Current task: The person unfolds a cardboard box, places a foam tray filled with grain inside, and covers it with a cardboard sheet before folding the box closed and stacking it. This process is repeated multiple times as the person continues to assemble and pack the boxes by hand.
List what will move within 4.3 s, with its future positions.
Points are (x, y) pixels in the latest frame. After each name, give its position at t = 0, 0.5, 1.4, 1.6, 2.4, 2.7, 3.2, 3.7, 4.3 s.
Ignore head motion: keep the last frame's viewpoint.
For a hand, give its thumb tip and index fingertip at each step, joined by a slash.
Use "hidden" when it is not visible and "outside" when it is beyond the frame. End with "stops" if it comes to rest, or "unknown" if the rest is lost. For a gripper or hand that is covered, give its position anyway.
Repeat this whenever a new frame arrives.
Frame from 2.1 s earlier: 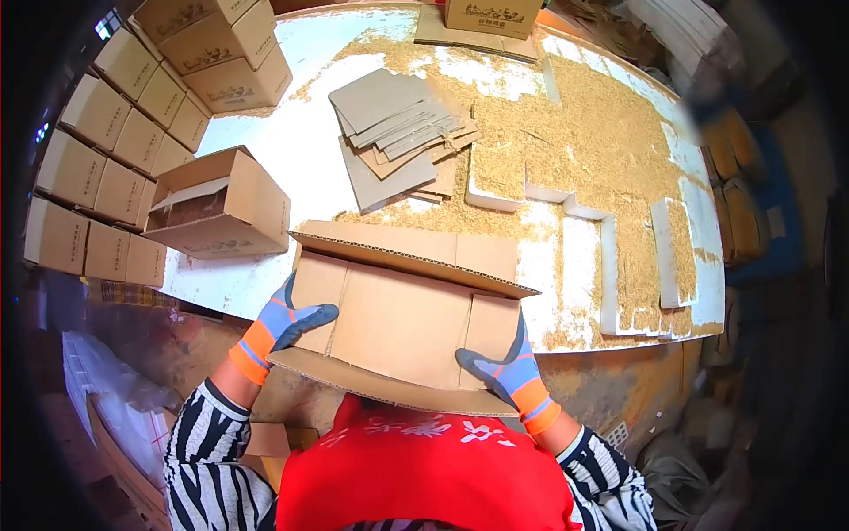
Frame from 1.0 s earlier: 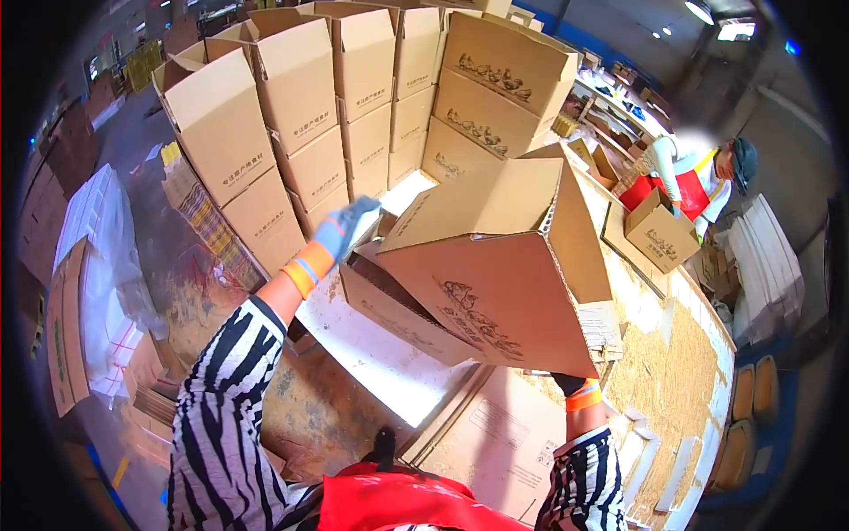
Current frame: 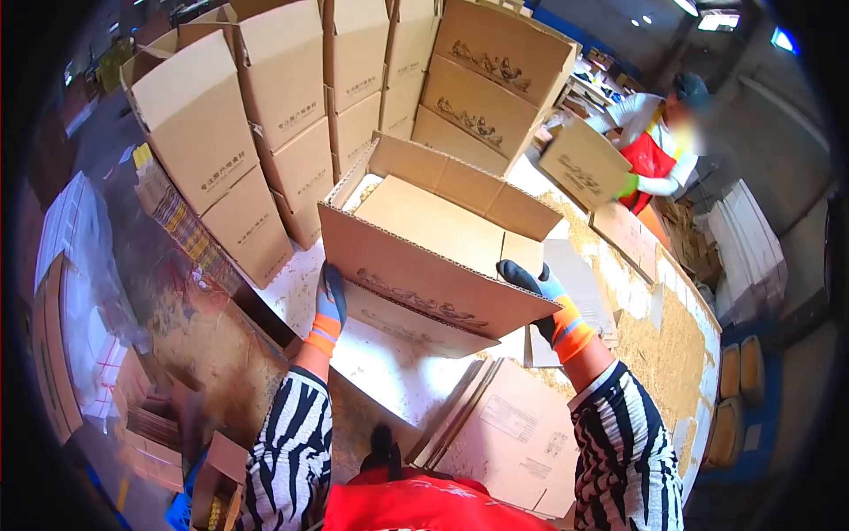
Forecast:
printed cardboard box: (517, 435) (517, 435) (583, 469) (587, 466) (595, 468) (591, 467) (602, 457) (609, 446) (584, 484)
left hand: (325, 255)/(334, 243) (355, 346)/(355, 326) (621, 431)/(587, 400) (601, 424)/(577, 398) (596, 425)/(576, 391) (593, 437)/(601, 395) (598, 414)/(613, 383) (600, 406)/(599, 386) (589, 463)/(585, 446)
right hand: (506, 262)/(508, 249) (578, 418)/(596, 402) (646, 488)/(644, 458) (619, 503)/(630, 447) (661, 489)/(663, 479) (648, 489)/(659, 477) (664, 472)/(670, 465) (651, 504)/(676, 478) outside/(599, 528)

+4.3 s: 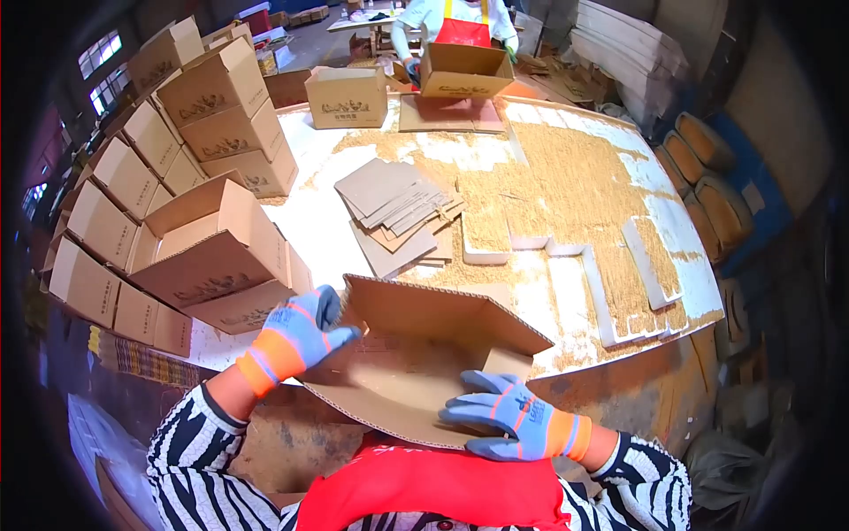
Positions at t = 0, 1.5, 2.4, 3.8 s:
printed cardboard box: (424, 365) (419, 344) (430, 344) (416, 374)
foam tray of grain: (618, 292) (618, 292) (616, 295) (424, 339)
left hand: (348, 338)/(340, 323) (292, 309)/(324, 303) (321, 320)/(312, 295) (332, 314)/(326, 293)
right hand: (474, 449)/(455, 417) (511, 395)/(511, 377) (628, 327)/(632, 337) (504, 355)/(529, 340)

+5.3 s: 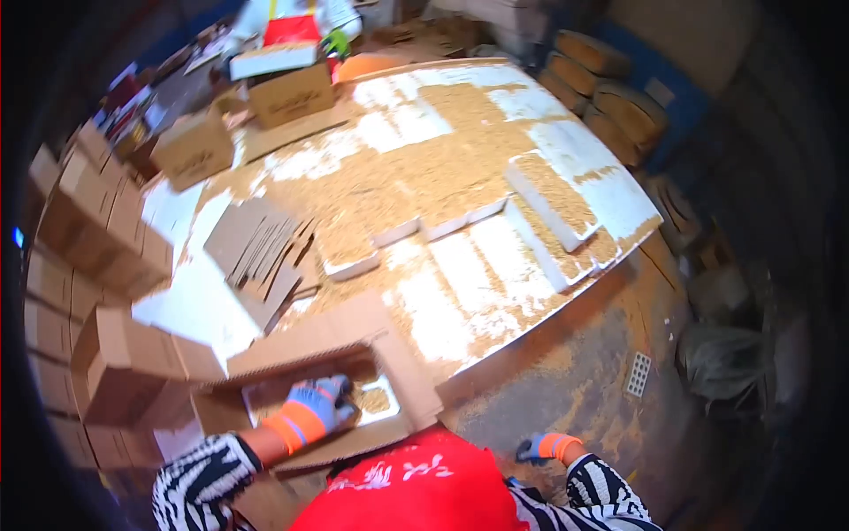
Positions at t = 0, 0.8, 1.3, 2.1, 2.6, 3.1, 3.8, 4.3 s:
printed cardboard box: (299, 409) (303, 411) (285, 432) (279, 429) (273, 415) (270, 408) (276, 431) (267, 430)
foam tray of grain: (352, 402) (310, 405) (258, 435) hidden hidden hidden hidden hidden
foam tray of grain: (553, 199) (534, 188) (334, 333) (276, 431) (265, 415) (263, 408) (278, 430) (267, 430)
grey cardboard sheet: (265, 299) (265, 299) (265, 299) (265, 299) (275, 294) (291, 267) (248, 386) (255, 377)
left hand: (354, 413)/(343, 391) (217, 417)/(189, 388) (198, 405)/(201, 380) (207, 411)/(202, 387) (203, 404)/(196, 387) (193, 394)/(190, 382) (204, 402)/(206, 383) (212, 402)/(209, 382)
right hand: (517, 448)/(520, 440) (557, 248)/(570, 222) (477, 355)/(462, 329) (351, 412)/(371, 386) (296, 267)/(304, 267) (346, 232)/(344, 236) (345, 385)/(310, 382) (331, 375)/(288, 366)

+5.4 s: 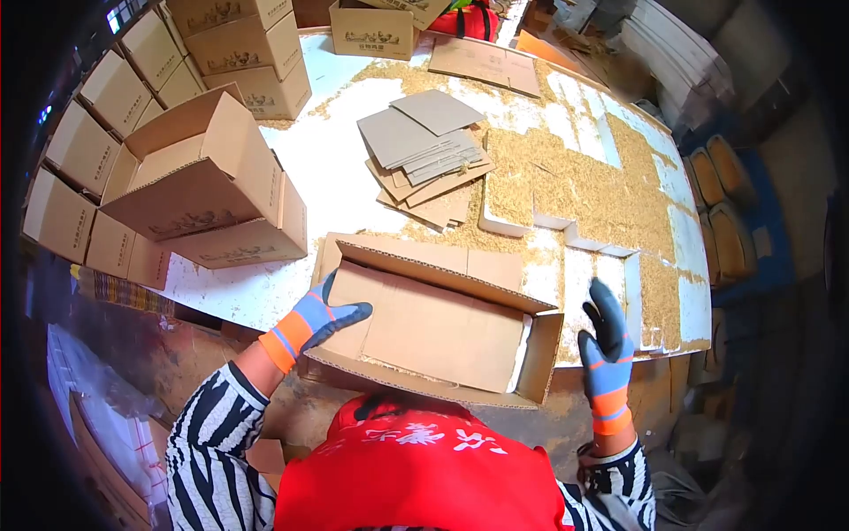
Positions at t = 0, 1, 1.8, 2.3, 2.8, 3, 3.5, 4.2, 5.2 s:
printed cardboard box: (192, 173) (192, 173) (192, 173) (207, 220) (228, 163) (238, 141) (215, 110) (216, 91) (216, 91)
printed cardboard box: (245, 239) (245, 239) (245, 239) (226, 249) (235, 198) (244, 179) (227, 143) (242, 140) (242, 140)
printed cardboard box: (431, 329) (302, 89) (163, 113) (157, 118) (209, 70) (224, 52) (200, 37) (190, 30) (190, 30)
printed cardboard box: (451, 259) (451, 259) (451, 259) (451, 259) (451, 259) (451, 259) (451, 259) (451, 259) (483, 294)
left hand: (370, 315)/(342, 272) (137, 108)/(168, 87) (131, 186)/(137, 179) (154, 247)/(164, 237) (183, 179)/(188, 176) (204, 159)/(204, 157) (184, 135)/(190, 135) (177, 128)/(187, 130) (335, 268)/(317, 255)
right hand: (571, 348)/(575, 302) (487, 162)/(453, 152) (192, 62)/(195, 53) (278, 258)/(310, 211) (266, 204)/(293, 178) (255, 177)/(279, 158) (246, 145)/(278, 125) (244, 203)/(267, 171) (580, 310)/(571, 296)

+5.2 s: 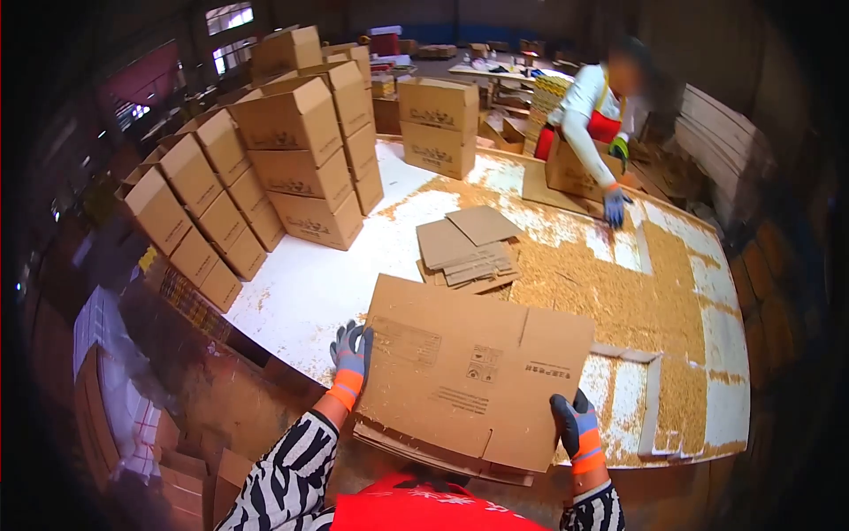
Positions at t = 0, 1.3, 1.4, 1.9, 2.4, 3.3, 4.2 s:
printed cardboard box: (471, 372) (482, 417) (464, 409) (489, 364) (478, 387) (465, 380) (490, 343)
left hand: (365, 334)/(355, 322) (365, 373)/(354, 319) (360, 384)/(338, 316) (390, 331)/(385, 291) (404, 343)/(413, 312) (414, 345)/(390, 321) (353, 304)/(384, 313)
right hand: (558, 398)/(556, 386) (569, 447)/(601, 388) (547, 472)/(579, 420) (567, 331)/(577, 319) (594, 389)/(633, 374) (555, 413)/(549, 394) (597, 383)/(610, 358)

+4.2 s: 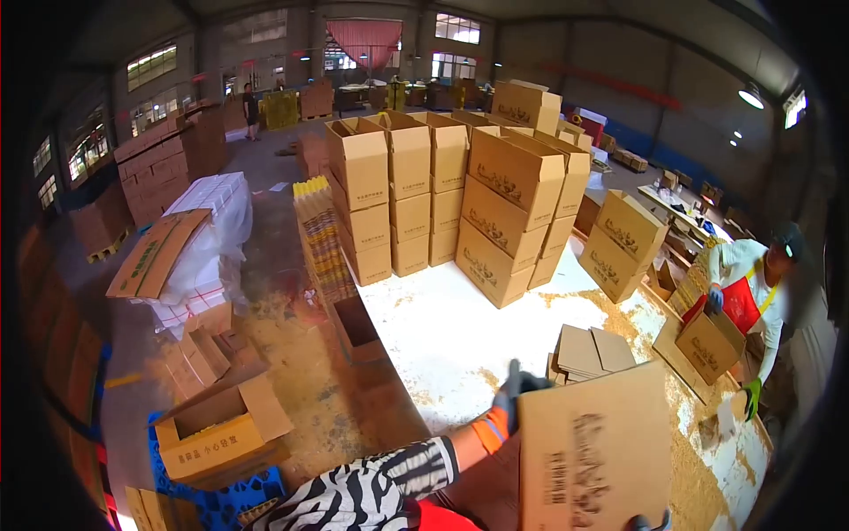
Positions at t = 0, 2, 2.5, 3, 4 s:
printed cardboard box: (590, 451) hidden (540, 476) (540, 477) (532, 475)
foam tray of grain: hidden hidden (554, 480) (571, 496) (535, 458)

